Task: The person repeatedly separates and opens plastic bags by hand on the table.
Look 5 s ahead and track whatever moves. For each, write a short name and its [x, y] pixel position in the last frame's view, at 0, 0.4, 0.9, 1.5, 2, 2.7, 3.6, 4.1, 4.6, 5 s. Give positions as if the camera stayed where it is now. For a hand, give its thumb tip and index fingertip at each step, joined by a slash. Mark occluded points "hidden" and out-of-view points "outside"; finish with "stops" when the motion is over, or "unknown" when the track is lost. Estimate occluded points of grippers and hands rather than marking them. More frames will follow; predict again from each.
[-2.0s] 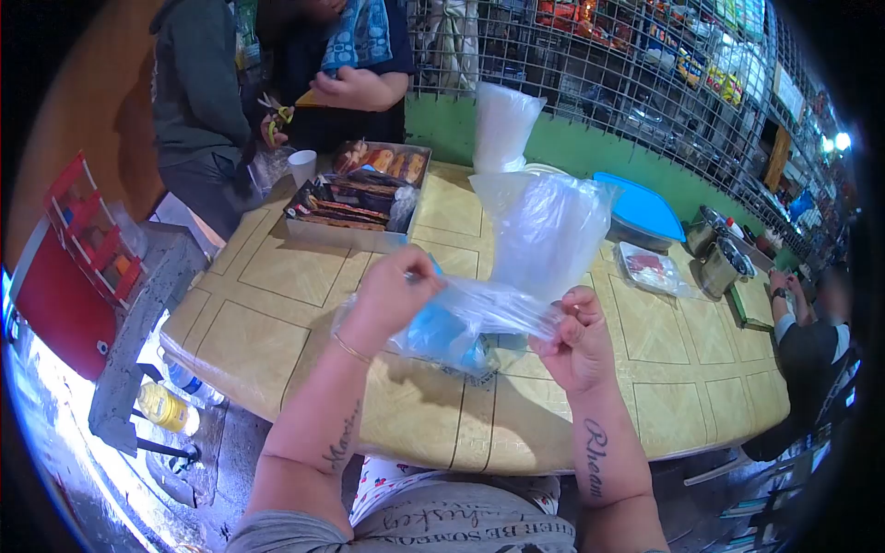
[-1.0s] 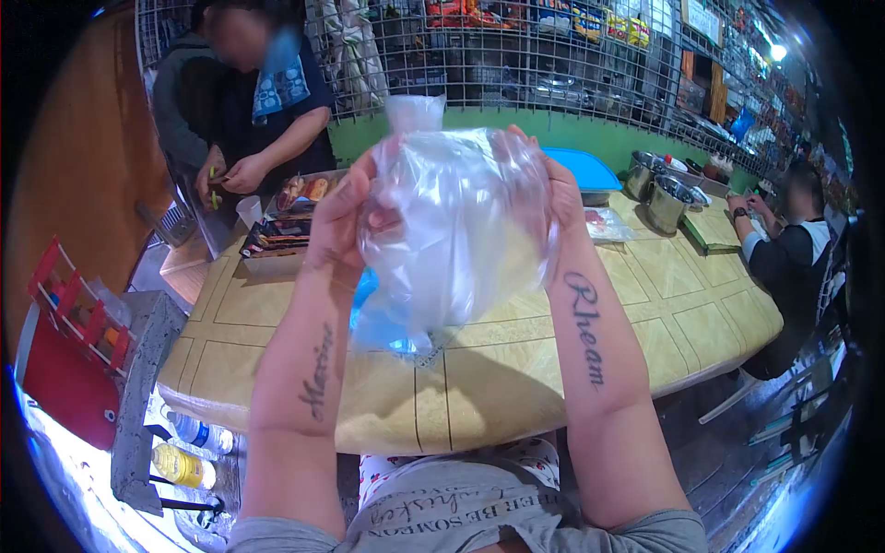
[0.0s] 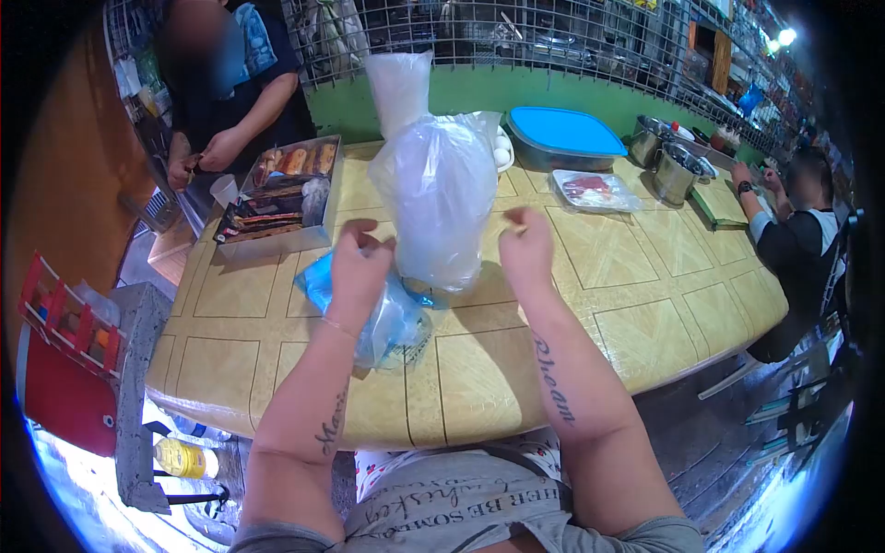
clear plastic bag: [389, 321] [395, 343] [408, 304] [421, 306] [420, 322] [415, 331] [411, 328] [408, 323] [402, 332] [423, 340]
left hand: [390, 245]/[372, 228] [413, 254]/[397, 221] [416, 261]/[405, 240] [431, 264]/[415, 248] [429, 279]/[408, 265] [432, 297]/[417, 294] [402, 262]/[389, 264] [395, 250]/[397, 257] [371, 249]/[382, 262] [389, 257]/[397, 264]
right hand: [512, 227]/[515, 215] [402, 302]/[406, 272] [449, 259]/[470, 251] [445, 265]/[439, 258] [441, 278]/[445, 270] [439, 272]/[444, 259] [451, 246]/[451, 250] [453, 250]/[452, 245] [449, 247]/[445, 259] [485, 242]/[468, 246]

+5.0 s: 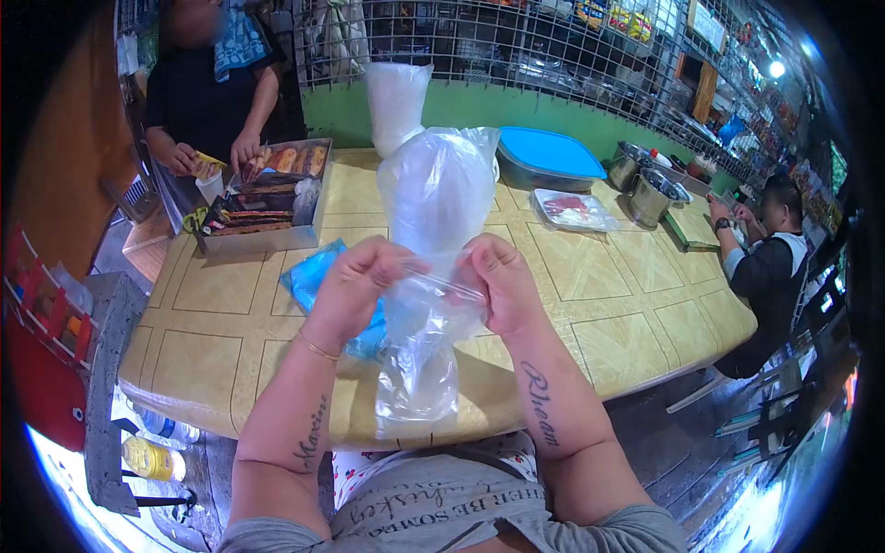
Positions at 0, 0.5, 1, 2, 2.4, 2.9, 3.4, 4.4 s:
blue packet of plastic bags: [332, 293] [332, 293] [332, 293] [332, 293] [348, 301] [357, 297] [377, 303] [360, 310]
clear plastic bag: [422, 339] [449, 220] [425, 207] [442, 184] hidden hidden hidden hidden
left hand: [396, 257]/[399, 265] [347, 149]/[364, 118] [405, 260]/[408, 253] [382, 263]/[380, 238] [395, 308]/[389, 288] [390, 284]/[391, 270] [402, 275]/[405, 268] [388, 238]/[387, 228]
right hand: [483, 249]/[466, 252] [540, 146]/[513, 123] [470, 251]/[459, 237] [438, 261]/[466, 217] [490, 222]/[503, 194] [399, 324]/[399, 308] [405, 324]/[401, 315] [431, 262]/[442, 250]

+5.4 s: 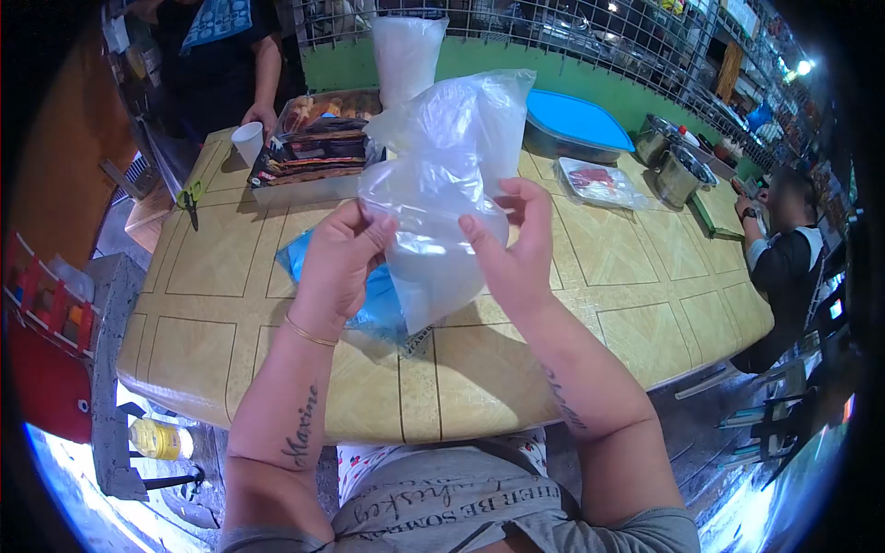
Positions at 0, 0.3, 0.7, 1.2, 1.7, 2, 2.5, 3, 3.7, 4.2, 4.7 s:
clear plastic bag: [436, 242] [431, 252] [466, 253] [442, 269] [490, 304] [451, 205] [453, 163] [441, 166] [477, 142] hidden hidden
clear plastic bag: hidden hidden hidden hidden hidden hidden hidden hidden [454, 213] [383, 235] [437, 217]
left hand: [391, 218]/[392, 207] [429, 244]/[428, 235] [397, 216]/[387, 237] [387, 225]/[380, 222] [409, 283]/[394, 271] [334, 100]/[364, 93] [368, 67]/[420, 75] [418, 202]/[432, 195] [440, 185]/[395, 126] [333, 203]/[332, 197] [323, 195]/[303, 174]
right hand: [474, 215]/[500, 192] [422, 273]/[428, 245] [535, 181]/[538, 183] [441, 282]/[441, 257] [564, 173]/[542, 141] [566, 83]/[546, 50] [538, 91]/[523, 82] [492, 218]/[483, 215] [508, 188]/[516, 179] [438, 304]/[446, 279] [449, 257]/[453, 249]

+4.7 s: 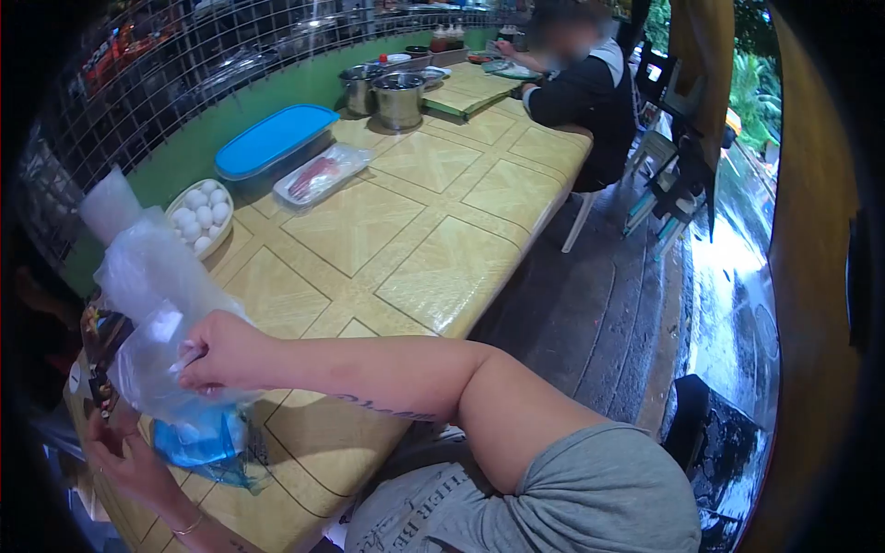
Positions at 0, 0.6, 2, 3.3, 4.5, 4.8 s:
clear plastic bag: [163, 371] [185, 376] [222, 432] [136, 285] [169, 282] hidden
left hand: [113, 414]/[97, 409] [194, 410]/[189, 415] [251, 460]/[244, 456] [104, 321]/[113, 295] [215, 451]/[195, 430] [227, 452]/[211, 442]
right hand: [194, 388]/[192, 379] [197, 416]/[187, 401] [212, 405]/[191, 410] [191, 220]/[187, 215] [231, 266]/[234, 261] [179, 348]/[177, 344]

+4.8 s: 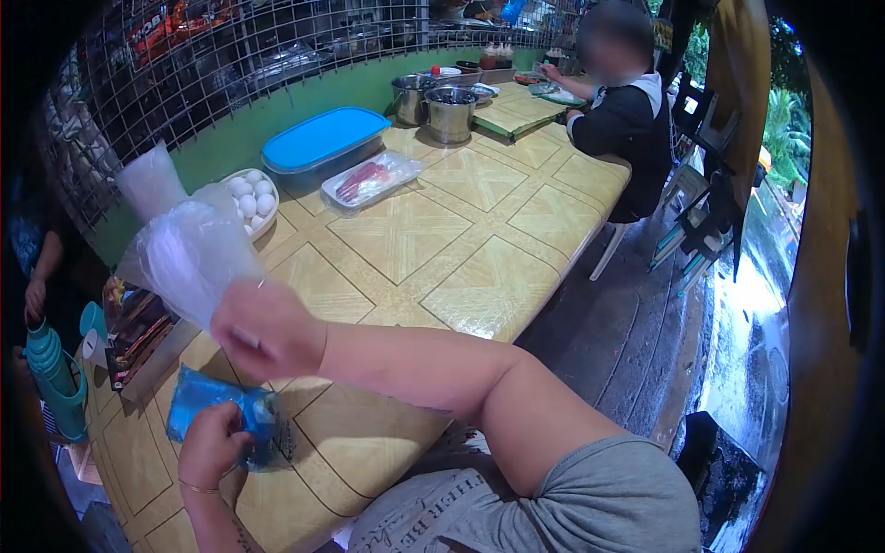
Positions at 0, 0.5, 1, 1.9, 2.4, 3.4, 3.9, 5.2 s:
blue packet of plastic bags: [225, 415] [220, 416] [228, 417] [220, 414] [214, 409] [207, 417] [207, 410] [157, 478]
left hand: [250, 442]/[235, 430] [211, 414]/[204, 412] [215, 410]/[210, 411] [221, 409]/[209, 407] [221, 411]/[212, 417] [251, 430]/[225, 395] [248, 433]/[233, 402] [139, 368]/[146, 360]
right hand: [226, 335]/[226, 332] [251, 421]/[233, 402] [253, 413]/[251, 407] [225, 387]/[218, 383] [258, 412]/[247, 398] [249, 427]/[237, 413] [250, 426]/[237, 409] [240, 380]/[230, 363]

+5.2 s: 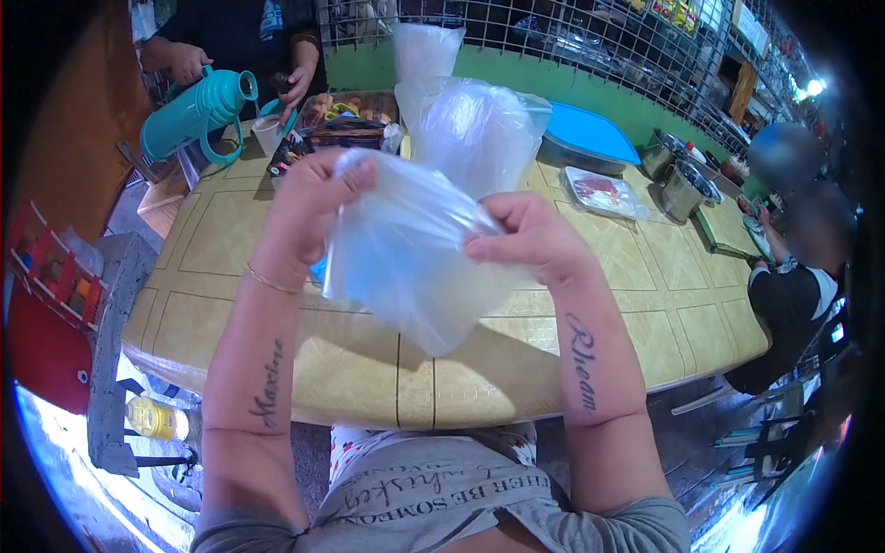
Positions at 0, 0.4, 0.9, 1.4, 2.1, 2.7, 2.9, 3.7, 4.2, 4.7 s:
clear plastic bag: [415, 252] [418, 238] [430, 216] [450, 241] [429, 227] [435, 227] [426, 256] [473, 294] [456, 141] [475, 164]
clear plastic bag: hidden hidden [279, 190] [399, 251] [401, 266] [372, 232] [397, 260] [408, 319] [396, 216] [428, 285]
left hand: [378, 167]/[382, 167] [350, 180]/[341, 190] [225, 176]/[219, 173] [436, 247]/[422, 238] [413, 233]/[399, 228] [447, 251]/[436, 213] [431, 275]/[432, 261] [452, 276]/[443, 251] [388, 35]/[406, 24] [439, 222]/[450, 199]
right hand: [472, 253]/[463, 235] [479, 207]/[478, 193] [492, 192]/[495, 185] [445, 224]/[454, 205] [447, 219]/[453, 196] [482, 196]/[483, 184] [475, 257]/[471, 239] [535, 171]/[526, 171] [584, 64]/[573, 58] [502, 212]/[498, 198]

